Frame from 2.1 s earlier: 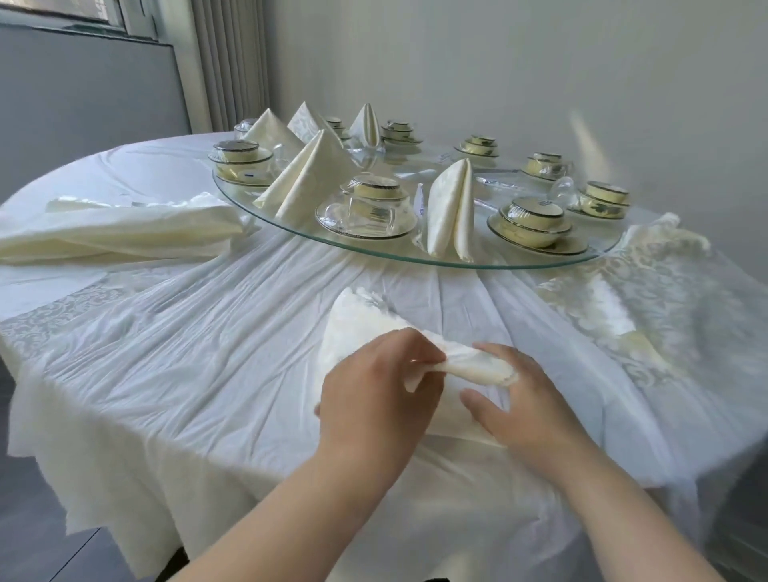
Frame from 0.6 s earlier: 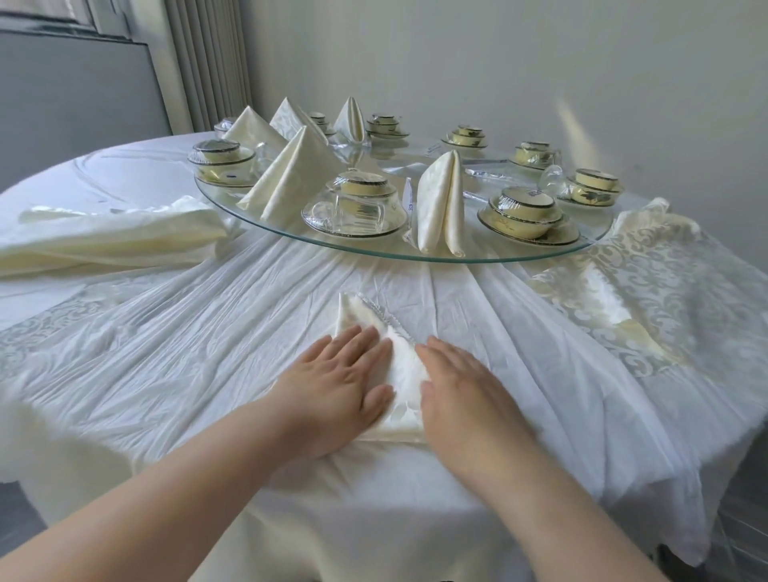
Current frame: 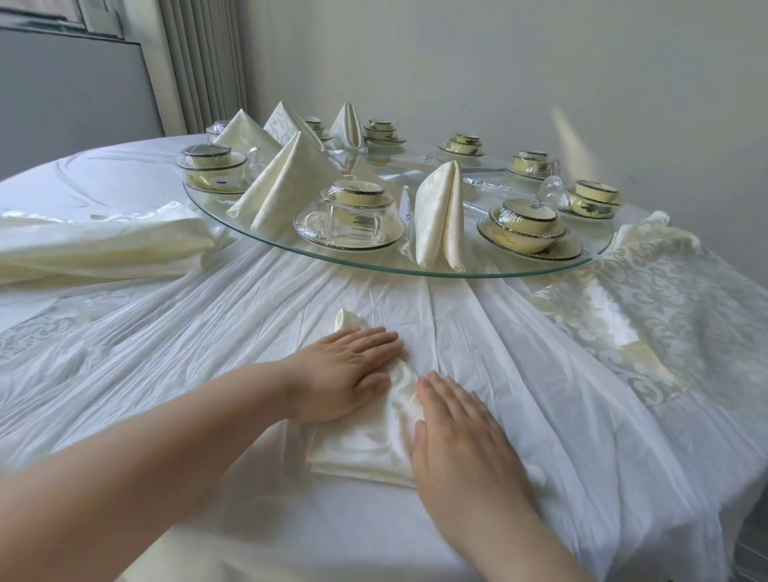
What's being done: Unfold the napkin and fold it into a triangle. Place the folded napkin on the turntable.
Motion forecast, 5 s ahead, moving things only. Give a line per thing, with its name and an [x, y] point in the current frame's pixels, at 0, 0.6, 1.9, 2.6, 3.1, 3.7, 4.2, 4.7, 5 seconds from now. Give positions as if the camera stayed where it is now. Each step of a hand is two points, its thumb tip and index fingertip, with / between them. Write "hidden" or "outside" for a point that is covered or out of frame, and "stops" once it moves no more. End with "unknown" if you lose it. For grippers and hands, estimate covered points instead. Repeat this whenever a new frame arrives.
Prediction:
cream satin napkin: [384, 414] [371, 407] [384, 313] [428, 305] [439, 302] [449, 297] [445, 290] [455, 279] [471, 270]
left hand: [400, 366]/[407, 327] [365, 338]/[378, 292] [352, 313]/[343, 289] [363, 263]/[366, 240] [336, 267]/[341, 238] [304, 259]/[302, 232] [330, 261]/[338, 251] [355, 274]/[357, 237] [331, 266]/[327, 233]
right hand: [418, 406]/[407, 418] [354, 481]/[361, 423] [397, 300]/[406, 301] [437, 287]/[462, 302] [447, 290]/[465, 300] [454, 278]/[471, 292] [451, 277]/[471, 291] [472, 274]/[485, 285] [482, 260]/[502, 281]

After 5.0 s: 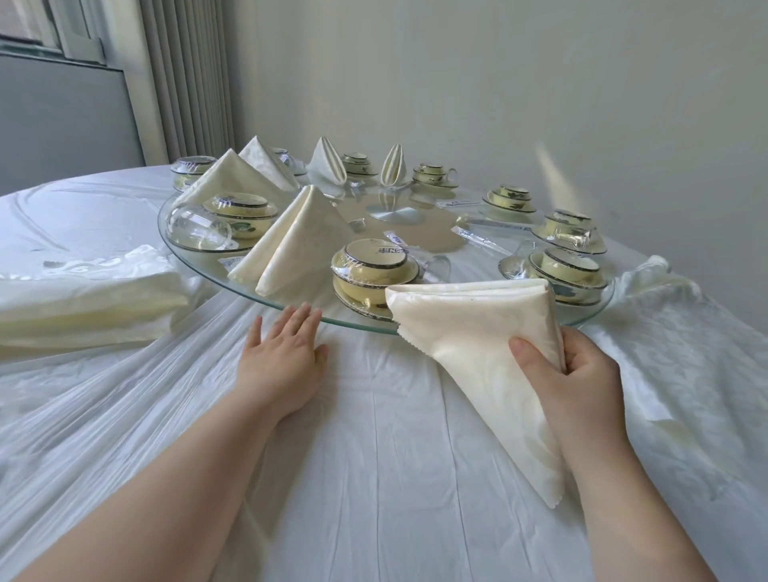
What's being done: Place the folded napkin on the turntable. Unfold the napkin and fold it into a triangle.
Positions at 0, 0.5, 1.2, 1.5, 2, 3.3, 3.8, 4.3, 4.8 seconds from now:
cream satin napkin: [494, 354] [514, 341] [413, 244] [410, 255] [413, 258] [409, 265] [436, 271] stops
cream floral damask napkin: [684, 366] [684, 366] [684, 366] [684, 366] [684, 366] [684, 366] [684, 366] [684, 366] [710, 378]
round glass turntable: [386, 244] [377, 242] [353, 239] [372, 242] stops
left hand: [323, 330]/[319, 290] [366, 363]/[385, 316] [333, 362]/[354, 302] [334, 363]/[356, 303] [348, 362]/[354, 306] [362, 353]/[353, 305] stops
right hand: [503, 336]/[524, 359] [550, 323]/[562, 357] [457, 232]/[461, 247] [431, 261]/[454, 262] [414, 305]/[454, 297] [441, 214]/[455, 233] [575, 408]/[598, 379] [605, 392]/[612, 380] [626, 388]/[617, 393]

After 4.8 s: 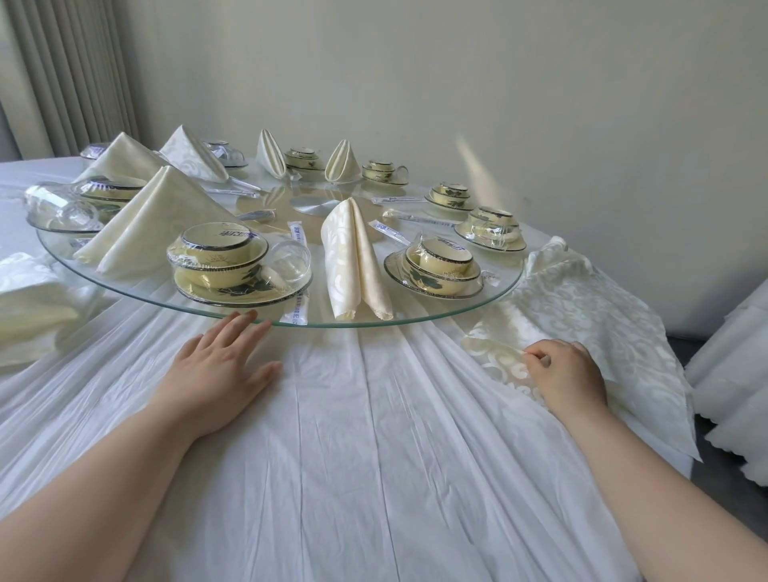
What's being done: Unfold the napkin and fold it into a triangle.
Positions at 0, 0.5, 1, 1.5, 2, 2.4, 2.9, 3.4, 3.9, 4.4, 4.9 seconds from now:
cream floral damask napkin: [588, 336] [564, 398] [520, 444] [429, 433] [273, 510] [319, 462] [292, 499] [274, 488] [239, 501] [273, 438] [205, 481]
left hand: [281, 346]/[274, 297] [308, 333]/[278, 356] [440, 413]/[438, 439] [257, 409]/[257, 431] unknown
right hand: [531, 354]/[524, 359] [538, 308]/[531, 310] [491, 378]/[482, 375] [522, 448]/[504, 445] [598, 287]/[633, 348] [328, 243]/[315, 246] [346, 368]/[363, 310] [418, 438]/[432, 454] [381, 473]/[409, 475] [422, 303]/[417, 298] [330, 518]/[341, 481]

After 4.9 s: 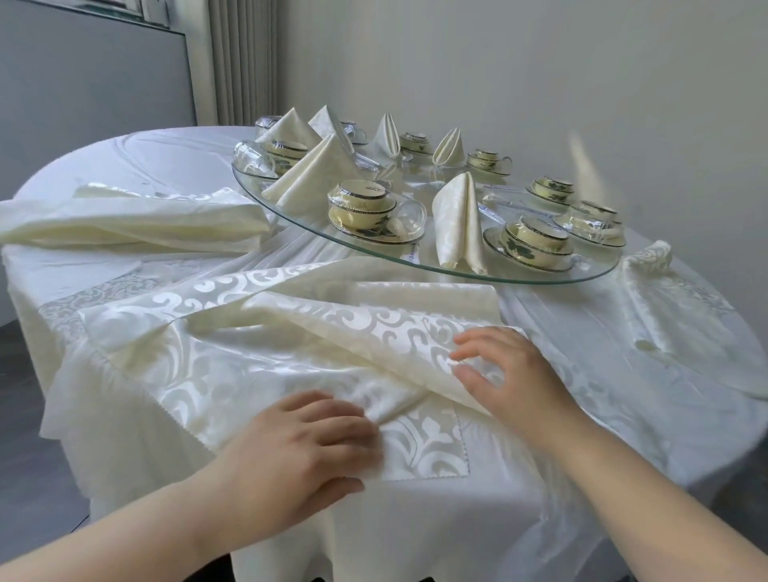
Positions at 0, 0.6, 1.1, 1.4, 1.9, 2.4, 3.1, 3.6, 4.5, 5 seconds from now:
cream floral damask napkin: [336, 354] [373, 394] [428, 479] [396, 403] [383, 363] [389, 367] [392, 379] [406, 371] [469, 394] [474, 397]
left hand: [378, 472]/[380, 467] [342, 484]/[352, 444] [381, 319]/[369, 386] [395, 306]/[377, 283] [360, 284]/[355, 289] [394, 306]/[398, 279] [445, 322]/[439, 291] [448, 325]/[441, 295] [446, 328]/[439, 300] [445, 328]/[438, 301]
right hand: [439, 363]/[442, 354] [441, 456]/[429, 427] [553, 393]/[566, 446] [520, 327]/[540, 358] [474, 312]/[498, 321] [469, 309]/[499, 322] [502, 319]/[505, 338] [675, 553]/[694, 450] outside outside

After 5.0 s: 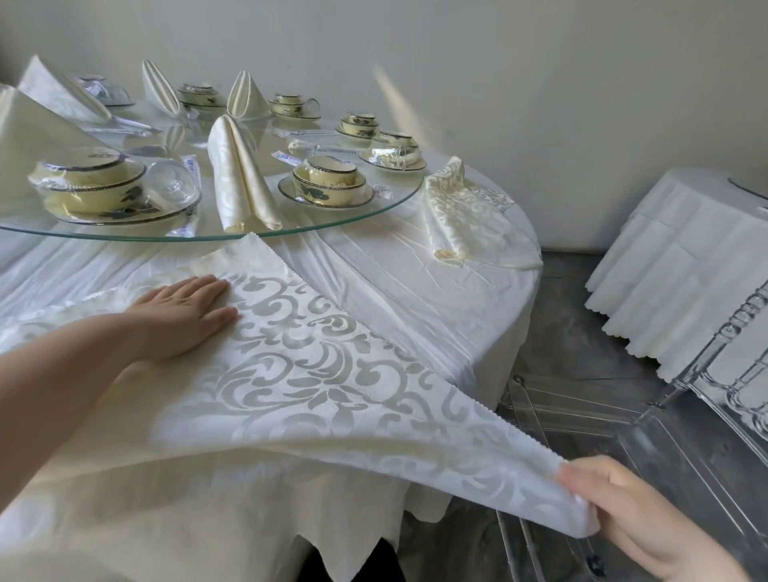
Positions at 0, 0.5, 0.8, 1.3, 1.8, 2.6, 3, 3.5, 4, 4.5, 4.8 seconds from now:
cream floral damask napkin: [264, 366] [261, 370] [263, 368] [255, 356] [251, 378] [137, 400] [153, 391] [158, 393] [130, 399] [106, 389] [106, 390]
left hand: [235, 300]/[228, 271] [236, 300]/[229, 270] [234, 299]/[228, 269] [244, 291]/[233, 264] [243, 292]/[226, 261] outside outside outside outside outside outside
right hand: [579, 499]/[551, 523] [457, 423]/[431, 450] [490, 435]/[478, 441] [506, 293]/[509, 298] [270, 316]/[275, 278] [266, 318]/[272, 287] [285, 322]/[287, 294] [284, 318]/[282, 292] [235, 324]/[236, 288] [199, 324]/[199, 288] [202, 322]/[203, 287]

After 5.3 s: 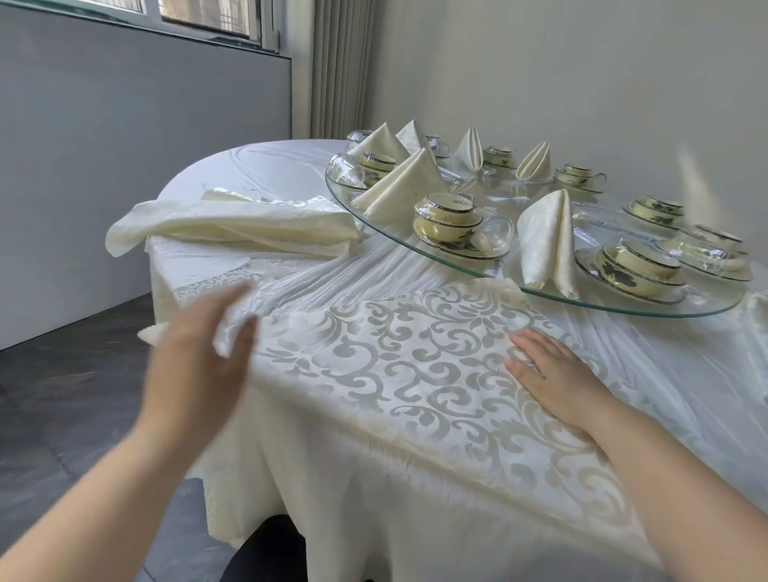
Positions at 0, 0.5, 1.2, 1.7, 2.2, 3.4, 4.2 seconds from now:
cream floral damask napkin: [432, 378] [428, 368] [483, 390] [487, 394] [483, 392] [425, 393] [419, 397]
left hand: [261, 308]/[254, 277] [490, 456]/[496, 375] [478, 432]/[444, 436] [490, 479]/[491, 379] [522, 482]/[482, 436] [516, 486]/[529, 377] [525, 496]/[494, 442]
right hand: [501, 354]/[503, 325] [502, 349]/[500, 316] [661, 447]/[637, 415] outside outside [553, 316]/[556, 309] [532, 328]/[551, 332]

